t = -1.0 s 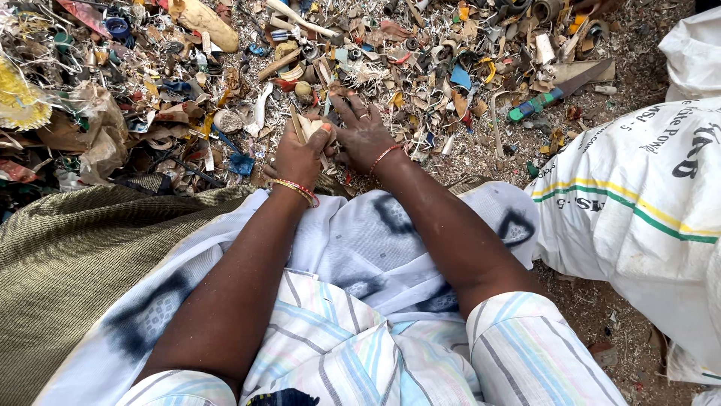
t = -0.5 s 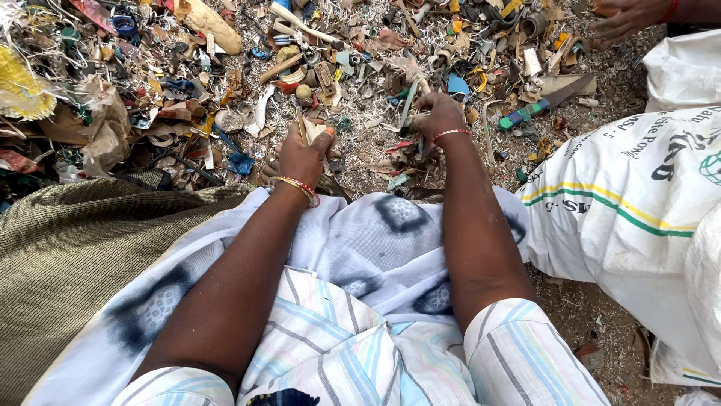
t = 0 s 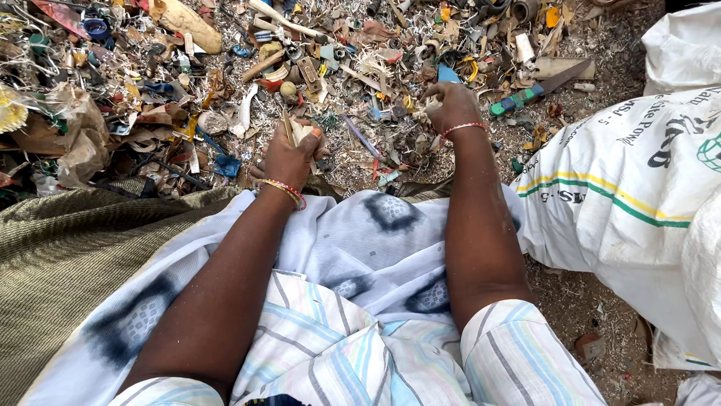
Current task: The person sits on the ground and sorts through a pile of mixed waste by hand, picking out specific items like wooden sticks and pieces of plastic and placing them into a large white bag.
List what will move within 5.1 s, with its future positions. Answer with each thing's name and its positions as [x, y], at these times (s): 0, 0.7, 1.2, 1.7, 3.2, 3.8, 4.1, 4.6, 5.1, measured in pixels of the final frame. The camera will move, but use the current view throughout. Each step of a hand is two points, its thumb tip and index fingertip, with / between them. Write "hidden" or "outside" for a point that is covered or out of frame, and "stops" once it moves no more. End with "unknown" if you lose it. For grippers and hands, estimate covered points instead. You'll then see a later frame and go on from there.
thin lavender plastic tube: [362, 136] [397, 76] [420, 67] stops
pale green plastic strip: hidden hidden hidden hidden [422, 108] [311, 155] [313, 154] [313, 156] [321, 151]
left hand: [317, 133]/[310, 127] [321, 136]/[316, 129] [320, 137]/[315, 129] [324, 137]/[318, 130] [322, 136]/[319, 127] [299, 118]/[303, 134] [299, 115]/[311, 128] [315, 119]/[316, 129] [322, 117]/[323, 128]
right hand: [429, 111]/[425, 96] [401, 114]/[409, 110] [382, 133]/[387, 122] [395, 90]/[398, 82] [415, 117]/[417, 111] [312, 163]/[310, 138] [325, 140]/[310, 117] [434, 81]/[434, 75] [446, 80]/[455, 72]

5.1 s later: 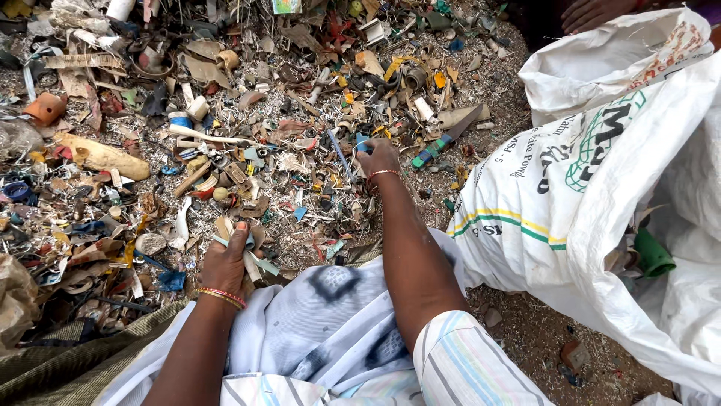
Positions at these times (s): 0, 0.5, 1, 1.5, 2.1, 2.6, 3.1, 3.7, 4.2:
bunch of wooden sticks and beige scraps: [238, 241] [240, 241] [236, 239] [239, 238] [238, 236] [234, 235] [229, 234] [244, 230] [291, 249]
flat blue plastic piece: [362, 143] [383, 145] [259, 240] [257, 244] [258, 243] [261, 241] [257, 238] [270, 237] [332, 260]
left hand: [243, 226]/[249, 233] [245, 224]/[248, 229] [242, 226]/[250, 225] [262, 232]/[252, 225] [262, 230]/[251, 225] [259, 229]/[245, 223] [253, 226]/[239, 219] [249, 227]/[248, 218] [312, 263]/[306, 227]
right hand: [360, 156]/[367, 147] [382, 153]/[387, 148] [263, 239]/[257, 224] [268, 244]/[257, 228] [264, 244]/[257, 226] [278, 231]/[269, 215] [288, 201]/[299, 177] [265, 240]/[252, 235] [319, 257]/[302, 234]

